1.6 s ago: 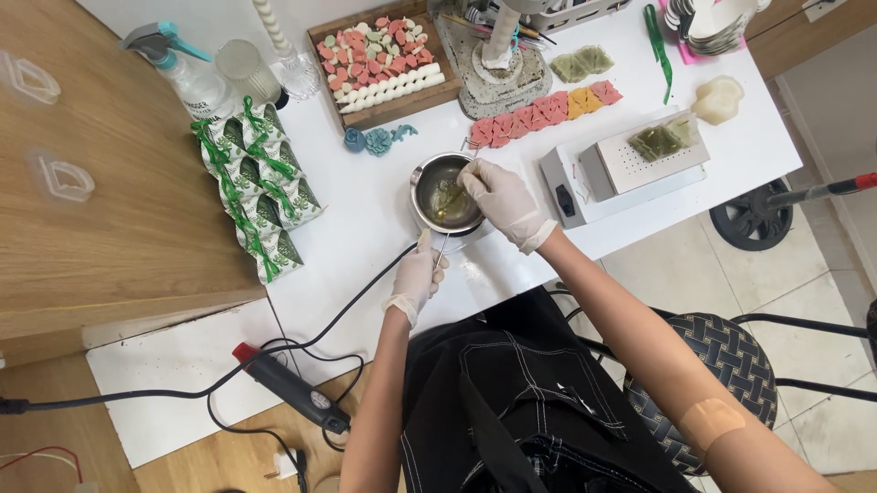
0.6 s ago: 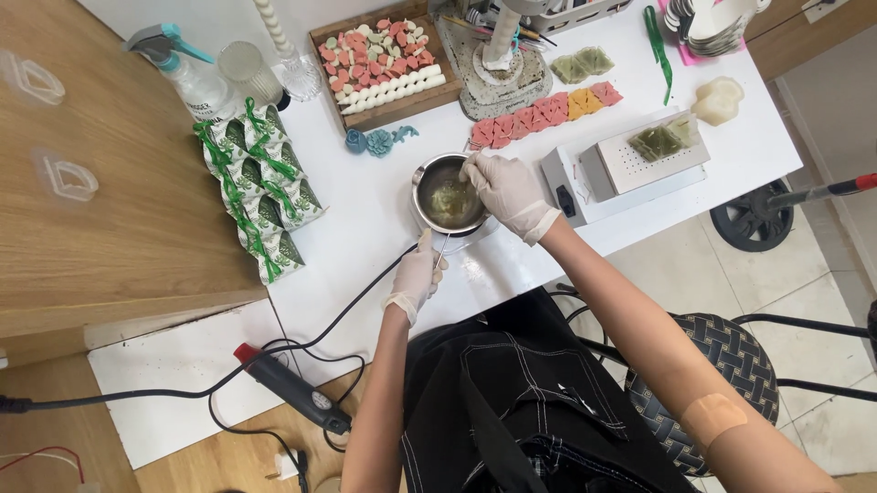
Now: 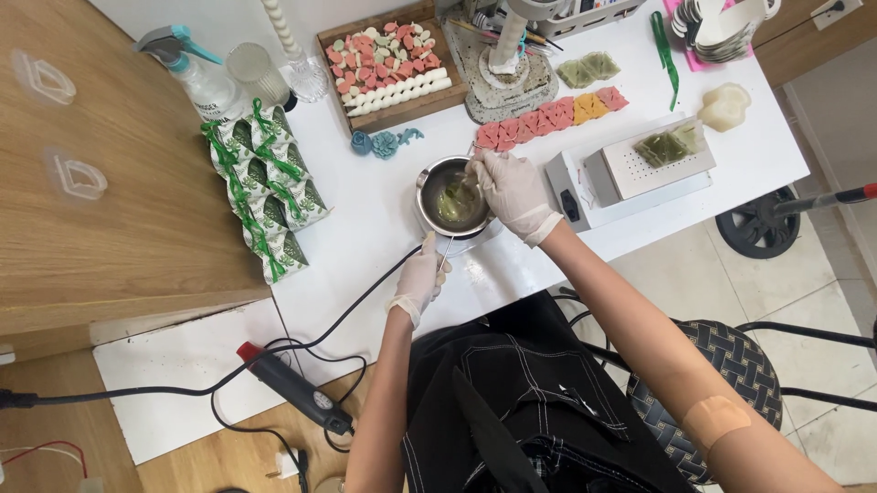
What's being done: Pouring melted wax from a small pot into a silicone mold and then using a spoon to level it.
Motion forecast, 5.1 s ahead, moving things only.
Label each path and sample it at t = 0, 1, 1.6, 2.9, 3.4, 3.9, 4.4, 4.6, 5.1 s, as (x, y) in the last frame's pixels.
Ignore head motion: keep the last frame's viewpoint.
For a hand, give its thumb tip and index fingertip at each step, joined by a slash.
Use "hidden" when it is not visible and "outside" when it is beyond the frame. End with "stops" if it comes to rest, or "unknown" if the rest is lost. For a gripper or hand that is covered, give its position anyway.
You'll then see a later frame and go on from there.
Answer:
long gold spoon: (467, 179) (466, 179) (469, 171) (462, 182) (456, 188) (453, 191) (465, 196) stops
right hand: (476, 165)/(478, 169) (473, 162)/(476, 169) (475, 156)/(477, 161) (465, 175)/(464, 180) (453, 182)/(455, 179) (450, 183)/(452, 180) (464, 184)/(464, 182) stops

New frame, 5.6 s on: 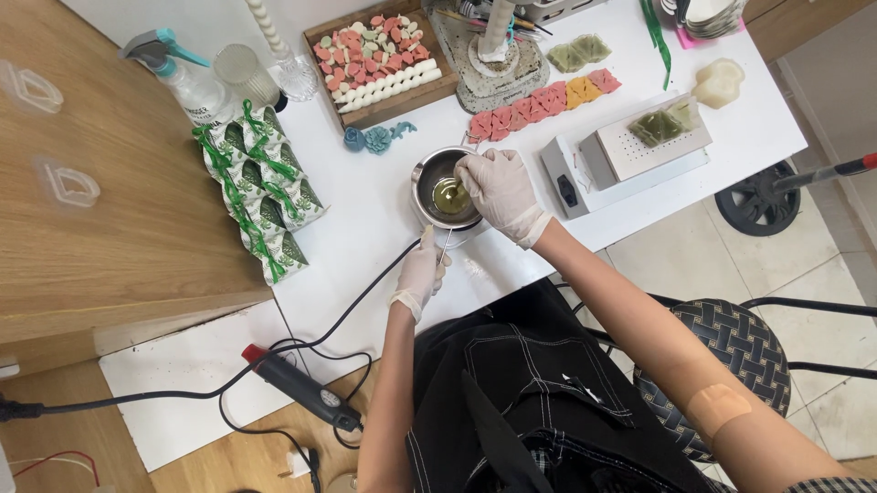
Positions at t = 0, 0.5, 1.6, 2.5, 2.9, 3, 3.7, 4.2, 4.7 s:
small stainless steel melting pot: (449, 188) (462, 190) (469, 189) (472, 188) (477, 188) (487, 185) (584, 127) (641, 105) (660, 95)
long gold spoon: (459, 183) (481, 170) (505, 180) (510, 178) (522, 192) (533, 194) (659, 122) (721, 88) (725, 87)
left hand: (427, 228)/(444, 263) (436, 231)/(449, 268) (448, 237)/(451, 244) (452, 235)/(455, 246) (456, 236)/(470, 273) (466, 233)/(481, 273) (555, 181)/(573, 229) (633, 165)/(639, 198) (649, 154)/(645, 187)
right hand: (461, 174)/(461, 174) (488, 159)/(486, 164) (520, 169)/(509, 174) (527, 166)/(516, 173) (550, 188)/(536, 188) (561, 193)/(548, 192) (707, 120)/(686, 120) (767, 70)/(745, 81) (772, 77)/(749, 84)

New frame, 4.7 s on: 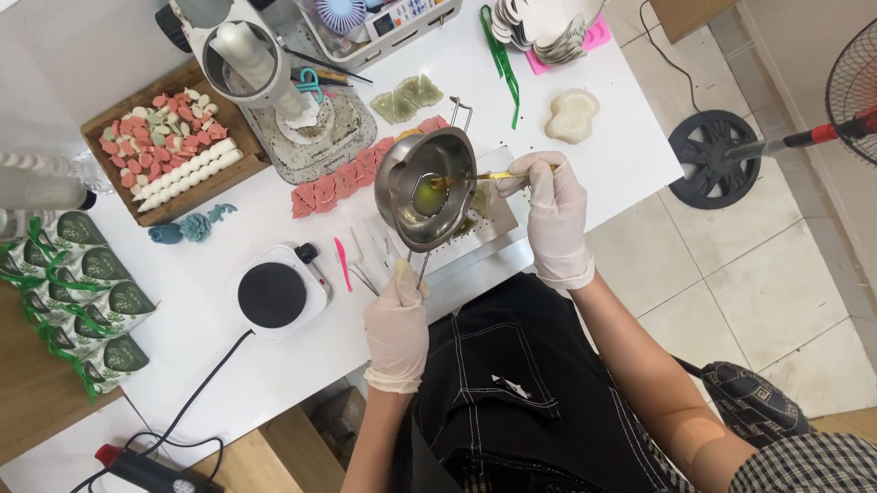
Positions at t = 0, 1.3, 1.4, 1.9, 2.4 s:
long gold spoon: (491, 177) (528, 197) (529, 199) (526, 212) (531, 196)
left hand: (406, 269)/(422, 294) (405, 256)/(416, 278) (405, 255)/(415, 278) stops
right hand: (539, 163)/(520, 169) (581, 182)/(559, 189) (583, 184)/(562, 191) (566, 206)/(549, 211) (584, 189)/(565, 194)

